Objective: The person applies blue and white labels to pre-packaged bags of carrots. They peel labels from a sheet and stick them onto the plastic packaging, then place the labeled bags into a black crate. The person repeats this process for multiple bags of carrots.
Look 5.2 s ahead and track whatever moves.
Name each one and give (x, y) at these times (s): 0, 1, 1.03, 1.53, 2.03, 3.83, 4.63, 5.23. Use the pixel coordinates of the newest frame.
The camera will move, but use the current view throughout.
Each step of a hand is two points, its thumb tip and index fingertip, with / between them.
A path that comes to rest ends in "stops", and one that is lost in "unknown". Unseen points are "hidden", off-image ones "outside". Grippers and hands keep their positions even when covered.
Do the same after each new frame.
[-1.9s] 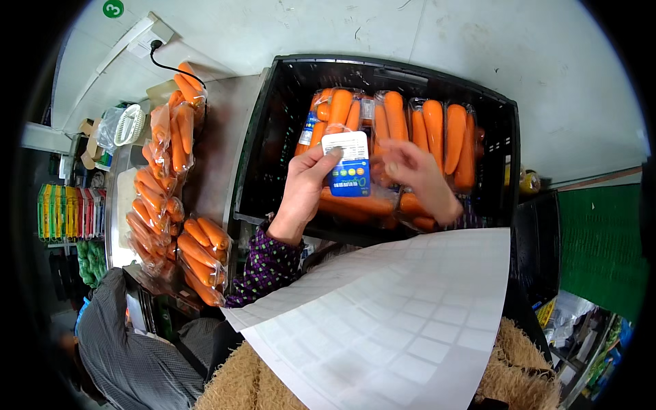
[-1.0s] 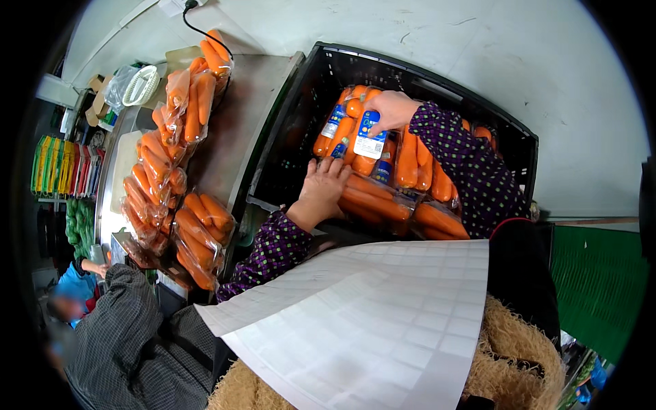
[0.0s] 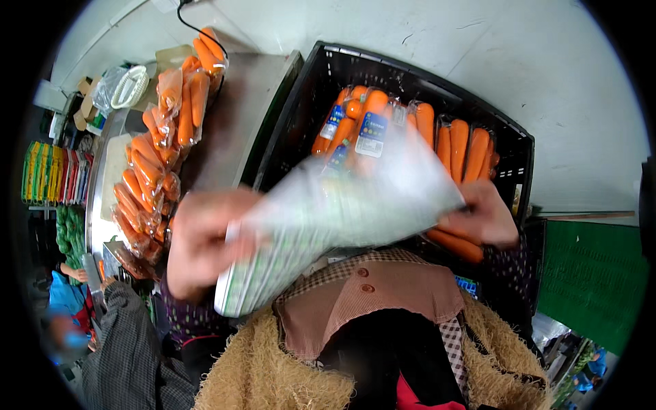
sheet of small green stickers: (338, 210) (263, 107) (256, 110) (238, 129) (245, 145) (234, 139) stops
strip of blue and white labels: hidden hidden hidden hidden (306, 260) (325, 261) (297, 330) (280, 301)
left hand: (270, 243)/(280, 223) (169, 216)/(171, 213) (197, 232)/(201, 231) (274, 263)/(277, 261) (310, 266)/(315, 266) (342, 269)/(339, 266) (273, 330)/(295, 296) (285, 336)/(282, 313)
right hand: (443, 225)/(430, 210) (320, 81)/(318, 77) (312, 83)/(309, 79) (266, 107)/(270, 107) (256, 125)/(281, 125) unknown

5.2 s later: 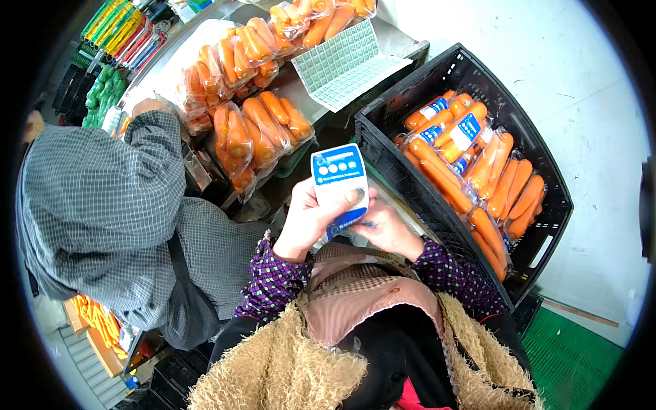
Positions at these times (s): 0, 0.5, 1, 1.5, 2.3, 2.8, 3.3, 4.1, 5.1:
strip of blue and white labels: (340, 184) (340, 153) (384, 155) (435, 187) (467, 165) (467, 184) (474, 179) (482, 188) (480, 176)
blue and white label: hidden hidden hidden (456, 182) (494, 157) (502, 157) stops
blue and white label: hidden hidden hidden hidden hidden (481, 177) (504, 182) (519, 177) (519, 177)
blue and white label: hidden hidden hidden hidden hidden hidden hidden (499, 180) (536, 196)
left hand: (355, 196)/(360, 178) (354, 151)/(358, 135) (379, 153)/(378, 154) (435, 177)/(427, 180) (463, 175)/(466, 166) (472, 184)/(469, 180) (467, 193)/(463, 188) (477, 197)/(479, 189) (472, 193)/(485, 180)
right hand: (354, 235)/(353, 223) (348, 209)/(342, 195) (394, 169)/(401, 148) (460, 178)/(462, 168) (482, 154)/(492, 150) (486, 179)/(488, 169) (505, 178)/(511, 169) (515, 183)/(516, 175) (497, 174)/(502, 158)

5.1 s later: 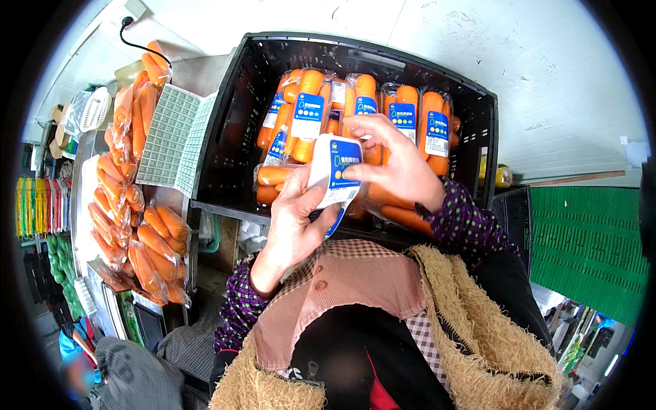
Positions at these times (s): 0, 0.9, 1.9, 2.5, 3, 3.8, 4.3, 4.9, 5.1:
strip of blue and white labels: (330, 184) (322, 209) (284, 231) (225, 250) (221, 267) (240, 276) (215, 260) hidden hidden
blue and white label: (344, 167) (416, 212) (428, 214) stops
left hand: (333, 208)/(338, 185) (326, 232)/(326, 218) (290, 260)/(286, 251) (238, 261)/(224, 254) (221, 265)/(221, 255) (227, 263)/(236, 263) (199, 262)/(202, 261) (175, 217)/(161, 218) (155, 166)/(139, 169)
right hand: (348, 167)/(345, 141) (412, 205)/(407, 188) (309, 189)/(296, 176) (239, 245)/(227, 234) (226, 254)/(218, 245) (235, 265)/(220, 256) (240, 268)/(224, 254) (242, 270)/(235, 256) (241, 272)/(234, 258)

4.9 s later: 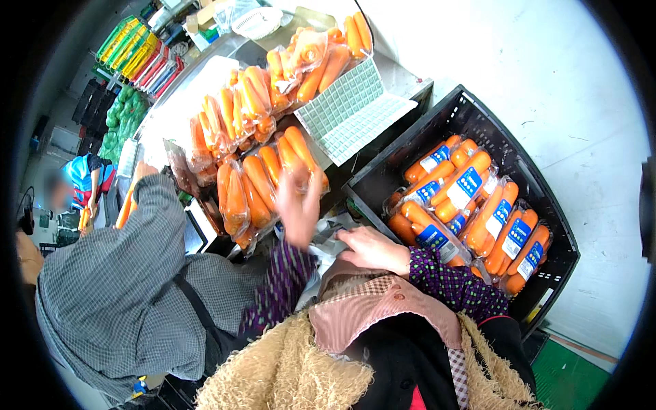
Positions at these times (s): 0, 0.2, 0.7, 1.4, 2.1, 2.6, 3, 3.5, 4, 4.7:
sheet of small green stickers: (351, 111) (348, 108) (324, 85) (434, 179) (414, 199) (378, 222) (378, 212) (384, 207) (390, 213) (387, 217)
left hand: (316, 180)/(301, 171) (305, 118)/(286, 109) (242, 122)/(247, 92) (444, 138)/(453, 102) (467, 142)/(462, 128) (391, 176)/(388, 170) (384, 167)/(388, 158) (391, 154)/(392, 151) (400, 158)/(400, 156) (398, 158)/(396, 159)
right hand: (343, 257)/(342, 242) (340, 257)/(341, 243) (380, 167)/(349, 165) (459, 277)/(454, 259) (507, 232)/(522, 215) (454, 232)/(462, 228) (482, 172)/(482, 172) (472, 176)/(472, 178) (446, 224)/(453, 216) (504, 184)/(506, 187)

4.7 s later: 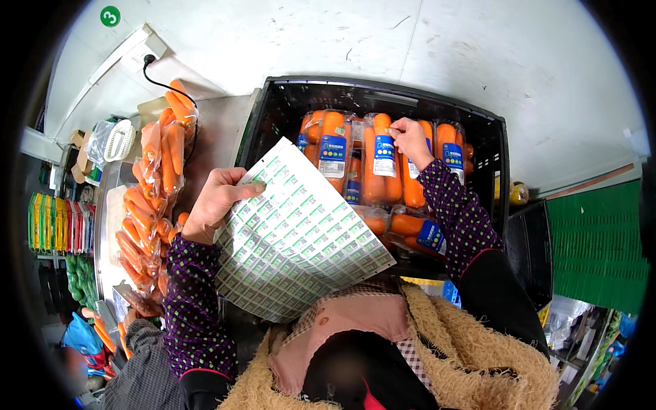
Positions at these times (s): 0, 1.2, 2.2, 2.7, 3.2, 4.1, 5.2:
sheet of small green stickers: (292, 234) (300, 239) (300, 237) (309, 236) (301, 238) (295, 239) (288, 240)
left hand: (261, 187)/(263, 187) (266, 185)/(267, 184) (267, 183)/(270, 182) (269, 181)/(271, 180) (266, 181)/(268, 180) (250, 188)/(254, 188) (248, 194)/(251, 192)
right hand: (389, 127)/(394, 127) (419, 135)/(420, 136) (356, 226)/(354, 213) (460, 137)/(461, 137) (380, 234)/(378, 216) (400, 204)/(400, 203) (357, 233)/(350, 218)

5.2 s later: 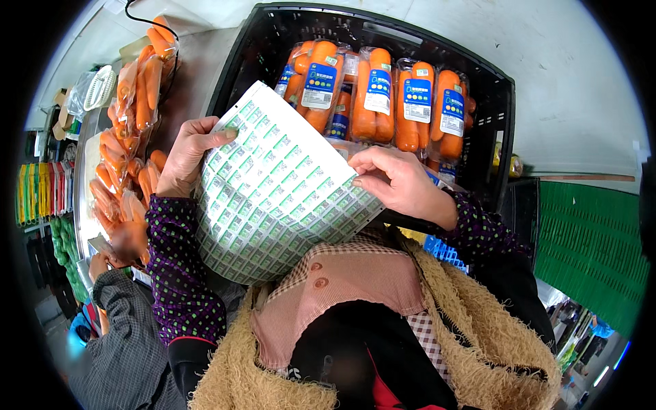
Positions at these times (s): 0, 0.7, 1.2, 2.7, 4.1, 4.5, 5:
sheet of small green stickers: (279, 187) (261, 195) (201, 161) (170, 92) (191, 78) (195, 68) (194, 77)
left hand: (234, 133)/(238, 131) (223, 145)/(228, 144) (121, 152)/(129, 143) (110, 89)/(114, 94) (215, 78)/(213, 74) (215, 77)/(202, 73) (248, 68)/(234, 78)
right hand: (359, 183)/(352, 165) (335, 194)/(332, 186) (333, 138)/(335, 136) (345, 136)/(350, 135) (343, 178)/(347, 168) (353, 173)/(353, 160) (507, 141)/(504, 144)

